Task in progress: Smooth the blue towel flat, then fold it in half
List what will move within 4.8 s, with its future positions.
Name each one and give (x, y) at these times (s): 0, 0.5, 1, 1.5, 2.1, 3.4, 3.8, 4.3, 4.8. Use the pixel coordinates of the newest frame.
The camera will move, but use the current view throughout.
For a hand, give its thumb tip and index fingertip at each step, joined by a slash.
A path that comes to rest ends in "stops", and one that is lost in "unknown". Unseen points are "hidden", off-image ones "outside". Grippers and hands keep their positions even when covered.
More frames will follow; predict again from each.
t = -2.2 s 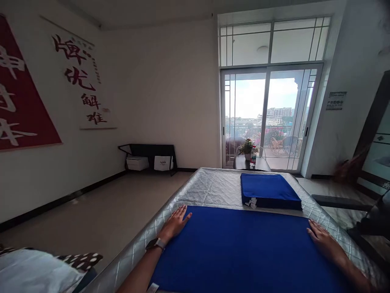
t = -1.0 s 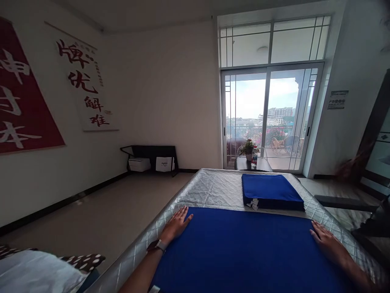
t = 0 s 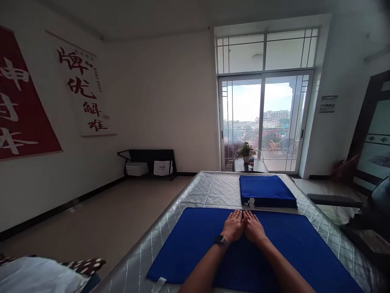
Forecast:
left hand: (247, 219)/(245, 211) (246, 220)/(244, 211) (245, 220)/(244, 211) (246, 220)/(243, 212) (211, 213)/(208, 207) (198, 214)/(194, 207) (198, 214)/(194, 207) (199, 213)/(195, 207) (216, 213)/(213, 206)
right hand: (244, 223)/(242, 212) (244, 223)/(243, 212) (245, 223)/(243, 213) (245, 222)/(244, 212) (285, 221)/(286, 213) (301, 224)/(301, 215) (300, 224)/(301, 216) (299, 222)/(301, 215) (281, 221)/(279, 210)

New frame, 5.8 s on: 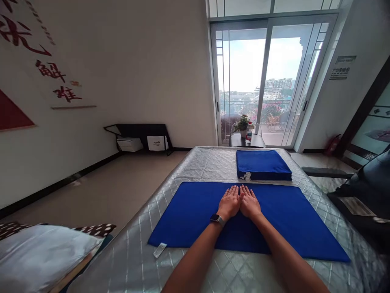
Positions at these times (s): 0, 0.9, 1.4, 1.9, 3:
left hand: (242, 196)/(239, 188) (193, 196)/(189, 189) (186, 199)/(182, 189) (186, 199)/(182, 189) (245, 215)/(243, 199)
right hand: (239, 199)/(240, 188) (291, 203)/(294, 194) (298, 207)/(299, 196) (300, 208)/(298, 196) (237, 212)/(238, 200)

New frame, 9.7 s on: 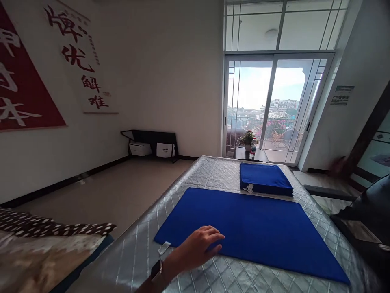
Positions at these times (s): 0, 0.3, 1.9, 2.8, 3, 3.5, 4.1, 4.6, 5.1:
left hand: (221, 246)/(227, 239) (235, 236)/(239, 229) (177, 222)/(171, 213) (232, 216)/(228, 206) (202, 211)/(197, 202) (184, 211)/(180, 201) (223, 208)/(224, 200) (244, 203)/(241, 196) (244, 203)/(242, 196)

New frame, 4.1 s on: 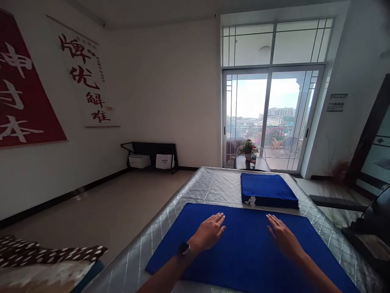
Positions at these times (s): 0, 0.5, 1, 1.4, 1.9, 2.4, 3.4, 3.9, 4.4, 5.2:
left hand: (225, 227)/(226, 217) (247, 220)/(244, 212) (247, 220)/(245, 212) (210, 212)/(206, 204) (198, 211)/(192, 203) (197, 210)/(193, 203) (245, 220)/(246, 212) (239, 220)/(238, 211) (200, 211)/(194, 204) (195, 210)/(190, 203)
right hand: (269, 228)/(268, 217) (245, 223)/(243, 211) (245, 222)/(244, 211) (293, 227)/(292, 217) (302, 228)/(303, 218) (303, 227)/(303, 218) (245, 224)/(242, 212) (259, 224)/(259, 214) (299, 228)/(299, 220) (301, 227)/(304, 219)

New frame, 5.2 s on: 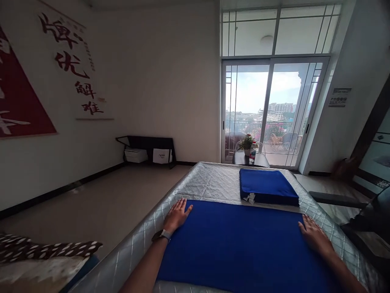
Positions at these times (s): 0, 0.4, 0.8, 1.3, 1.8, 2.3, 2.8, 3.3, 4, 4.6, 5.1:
left hand: (191, 206)/(186, 200) (192, 206)/(186, 199) (200, 200)/(193, 193) (244, 215)/(243, 207) (242, 214)/(239, 206) (195, 206)/(191, 198) (195, 205)/(191, 198) (233, 212)/(230, 203) (243, 218)/(241, 209) (192, 209)/(186, 201) (200, 207)/(198, 199)
right hand: (300, 225)/(303, 216) (300, 224)/(304, 215) (291, 222)/(291, 211) (244, 219)/(240, 207) (251, 217)/(253, 207) (302, 225)/(305, 216) (301, 222)/(305, 214) (256, 217)/(256, 208) (247, 218)/(248, 208) (301, 226)/(303, 216) (289, 224)/(290, 213)

